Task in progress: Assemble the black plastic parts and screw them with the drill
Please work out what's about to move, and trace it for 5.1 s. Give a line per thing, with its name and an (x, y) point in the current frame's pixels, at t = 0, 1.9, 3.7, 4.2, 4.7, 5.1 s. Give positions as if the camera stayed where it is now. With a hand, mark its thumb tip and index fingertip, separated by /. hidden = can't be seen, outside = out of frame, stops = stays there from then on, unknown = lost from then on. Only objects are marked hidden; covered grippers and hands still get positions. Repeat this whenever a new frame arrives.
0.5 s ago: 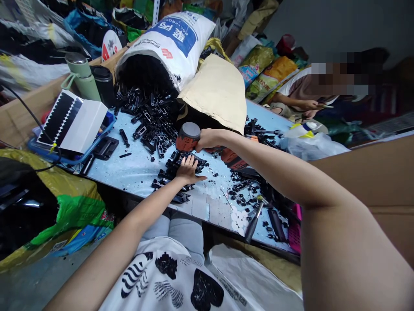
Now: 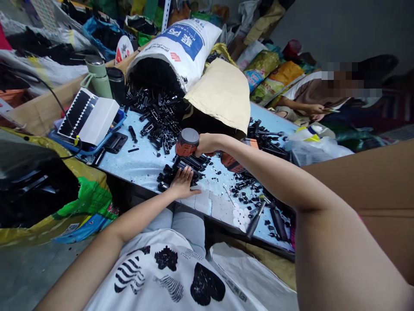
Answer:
orange and grey cordless drill: (191, 145) (225, 141) (207, 182) (297, 199) (292, 204) (292, 202)
left hand: (201, 192)/(192, 171) (197, 162)/(198, 154) (185, 195)/(187, 177) (191, 193)/(190, 189) (165, 182)/(163, 180) (172, 187)/(168, 186)
right hand: (196, 157)/(197, 154) (227, 155)/(230, 153) (215, 199)/(213, 193) (282, 198)/(286, 200) (290, 192)/(306, 201) (203, 158)/(199, 152)

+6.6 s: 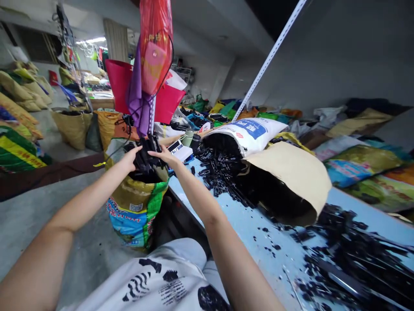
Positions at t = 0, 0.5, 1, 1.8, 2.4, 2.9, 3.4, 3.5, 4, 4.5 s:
long black plastic channel piece: hidden hidden hidden hidden (262, 207) (256, 221) (247, 241) (245, 244) (254, 237) (262, 236)
short black plastic arm piece: hidden hidden hidden hidden (228, 185) (225, 234) (233, 227) (236, 229) (247, 234) (253, 231)
left hand: (145, 146)/(147, 151) (187, 167)/(172, 149) (242, 173)/(240, 166) (221, 174)/(220, 172) (229, 186)/(229, 183) (224, 234)/(225, 231) (233, 227)/(235, 225) (238, 231)/(240, 227) (243, 235)/(250, 230) (249, 232)/(258, 229)
right hand: (150, 153)/(152, 146) (197, 182)/(197, 178) (252, 268)/(249, 259) (247, 180)/(253, 180) (269, 221)/(277, 213) unknown

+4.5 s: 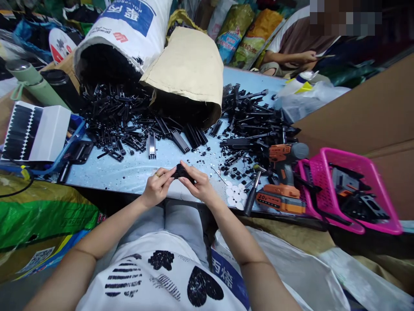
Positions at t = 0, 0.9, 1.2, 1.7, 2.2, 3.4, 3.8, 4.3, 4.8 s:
long black plastic channel piece: (183, 172) (178, 170) (177, 170) (177, 168) (176, 187) (162, 180) (160, 182) (173, 179) (179, 181)
short black plastic arm piece: (175, 174) (172, 173) (172, 170) hidden hidden hidden hidden hidden (169, 190)
flat black plastic strip: hidden hidden hidden hidden hidden (197, 195) (196, 190) (193, 185) (205, 190)
left hand: (172, 179)/(178, 168) (171, 174)/(174, 163) (169, 171)/(173, 159) (168, 166)/(174, 157) (170, 183)/(181, 178) (177, 184)/(178, 181) (180, 196)/(177, 180) (183, 175)/(182, 165) (176, 142)/(178, 141)
right hand: (181, 180)/(179, 161) (177, 177)/(179, 157) (174, 177)/(180, 155) (173, 172)/(179, 153) (236, 136)/(240, 131) (191, 198)/(195, 193) (187, 192)/(189, 188) (193, 189)/(196, 185) (207, 166)/(207, 162)

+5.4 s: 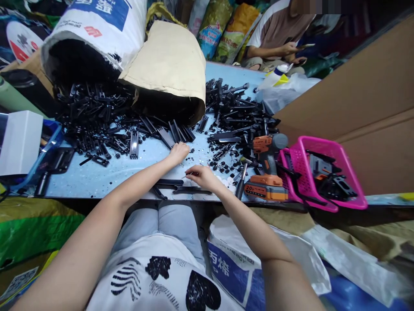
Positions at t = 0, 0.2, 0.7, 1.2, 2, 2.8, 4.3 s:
small hammer with black handle: (241, 181) (241, 181) (241, 181) (241, 181) (241, 181) (241, 181) (202, 185)
long black plastic channel piece: (169, 181) (169, 181) (166, 181) (166, 182) (175, 183) (173, 186) (176, 177)
flat black plastic strip: (192, 191) (192, 191) (192, 191) (192, 191) (180, 189) hidden hidden
left hand: (185, 150)/(186, 151) (176, 151)/(177, 152) (144, 176)/(147, 175) (147, 181)/(151, 178) (174, 195)/(175, 178) (169, 175)/(160, 179) (153, 179)/(161, 172)
right hand: (189, 174)/(186, 173) (187, 179)/(183, 179) (184, 179)/(180, 179) (184, 182)/(180, 182) (184, 191)/(193, 186) (173, 193)/(174, 181) (202, 198)/(204, 193)

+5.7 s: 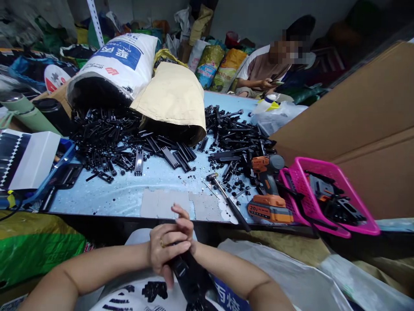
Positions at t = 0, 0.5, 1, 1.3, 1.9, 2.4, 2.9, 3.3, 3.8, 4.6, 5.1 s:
long black plastic channel piece: (188, 275) (164, 167) (160, 166) stops
long black plastic channel piece: hidden hidden (204, 146) (185, 176) (169, 204) (172, 198) (174, 191) (170, 191) (165, 196) (160, 193) (161, 195)
short black plastic arm piece: hidden hidden hidden (137, 159) (121, 199) (156, 191) (165, 192) (164, 188) (152, 200) hidden hidden
left hand: (172, 280)/(188, 248) (170, 172)/(168, 159) (136, 141)/(136, 139) (136, 147)/(135, 147) (127, 196)/(114, 198) (154, 193)/(157, 185) (163, 196)/(167, 185) (161, 193)/(167, 182) (151, 194)/(144, 185) (158, 198)/(160, 189) (163, 197)/(167, 190)
right hand: (180, 235)/(166, 218) (201, 141)/(208, 140) (202, 143)/(204, 145) (188, 171)/(189, 168) (169, 211)/(169, 199) (172, 190)/(168, 180) (172, 198)/(168, 181) (165, 198)/(165, 180) (180, 187)/(180, 179) (203, 178)/(204, 174) (234, 136)/(233, 137)

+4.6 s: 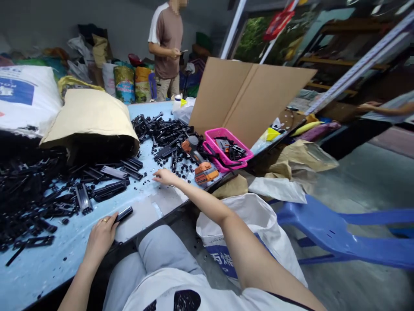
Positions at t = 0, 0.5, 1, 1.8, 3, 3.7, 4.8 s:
long black plastic channel piece: (122, 216) (122, 217) (122, 218) (116, 220) (110, 228) (123, 220) (122, 219)
flat black plastic strip: hidden hidden hidden (148, 217) (131, 218) (144, 209) (144, 209)
left hand: (118, 221)/(119, 212) (124, 217)/(125, 208) (124, 217)/(124, 208) (127, 217)/(125, 209) (134, 224)/(126, 216) (96, 182)/(97, 183) (98, 221)/(101, 224)
right hand: (153, 180)/(153, 176) (163, 136)/(163, 137) (161, 136)/(162, 138) (152, 218)/(155, 211) (136, 217)/(139, 211) (145, 195)/(145, 191) (138, 187)/(139, 186)

